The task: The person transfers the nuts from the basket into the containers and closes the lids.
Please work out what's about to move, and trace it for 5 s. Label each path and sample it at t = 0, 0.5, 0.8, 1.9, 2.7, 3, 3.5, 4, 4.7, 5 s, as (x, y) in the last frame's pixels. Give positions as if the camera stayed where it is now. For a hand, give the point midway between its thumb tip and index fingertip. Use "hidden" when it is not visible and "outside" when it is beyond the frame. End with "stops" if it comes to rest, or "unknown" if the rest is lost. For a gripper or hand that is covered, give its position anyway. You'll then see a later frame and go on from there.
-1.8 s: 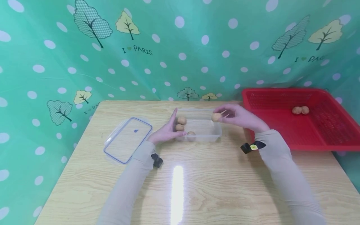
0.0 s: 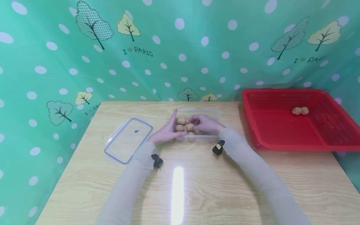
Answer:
right hand: (187, 127) (188, 128) (188, 128) (196, 122) (209, 116) (216, 112) (226, 108) (240, 103) (260, 100) (265, 103)

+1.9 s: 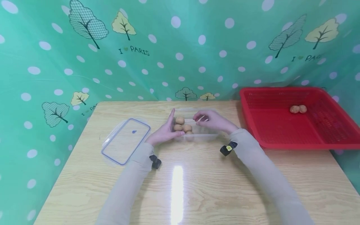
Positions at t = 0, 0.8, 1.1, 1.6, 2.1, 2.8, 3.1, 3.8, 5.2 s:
light brown walnut: (303, 109) (303, 109) (303, 109) (303, 109) (303, 109) hidden hidden hidden (288, 111)
right hand: (193, 122) (207, 115) (213, 111) (224, 107) (238, 102) (258, 99) (263, 102) (274, 106) (288, 109)

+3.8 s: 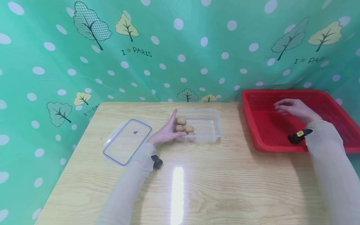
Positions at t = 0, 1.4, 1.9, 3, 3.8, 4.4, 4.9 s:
light brown walnut: hidden (291, 113) (281, 117) (280, 113) (272, 110) (262, 108) (254, 108)
right hand: (276, 108) (290, 111) (281, 119) (281, 114) (273, 111) (263, 109) (254, 108)

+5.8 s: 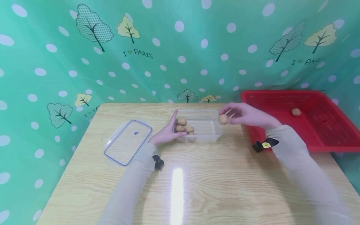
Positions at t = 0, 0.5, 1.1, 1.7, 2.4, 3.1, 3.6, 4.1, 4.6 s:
light brown walnut: (223, 119) (209, 124) (196, 123) (192, 122) stops
right hand: (222, 118) (207, 124) (193, 122) (190, 120) (192, 122) (195, 120) (199, 122) (209, 124) (222, 117)

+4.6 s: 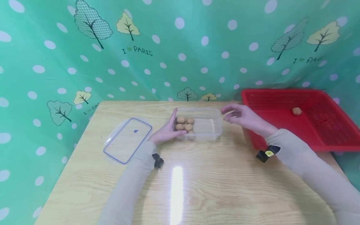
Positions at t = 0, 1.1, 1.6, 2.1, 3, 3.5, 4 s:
right hand: (223, 115) (254, 100) (267, 97) (276, 98) (292, 104) unknown

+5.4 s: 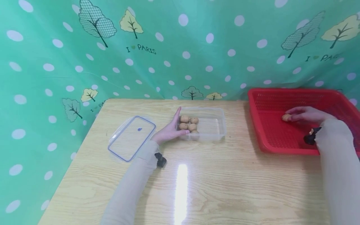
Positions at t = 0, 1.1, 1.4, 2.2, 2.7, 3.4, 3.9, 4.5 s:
light brown walnut: (287, 117) (278, 108) (277, 107) (264, 104) (257, 104) (240, 105) (224, 112) (206, 125)
right hand: (287, 118) (281, 108) (279, 107) (265, 103) (257, 103) (240, 104) (223, 110) (205, 125)

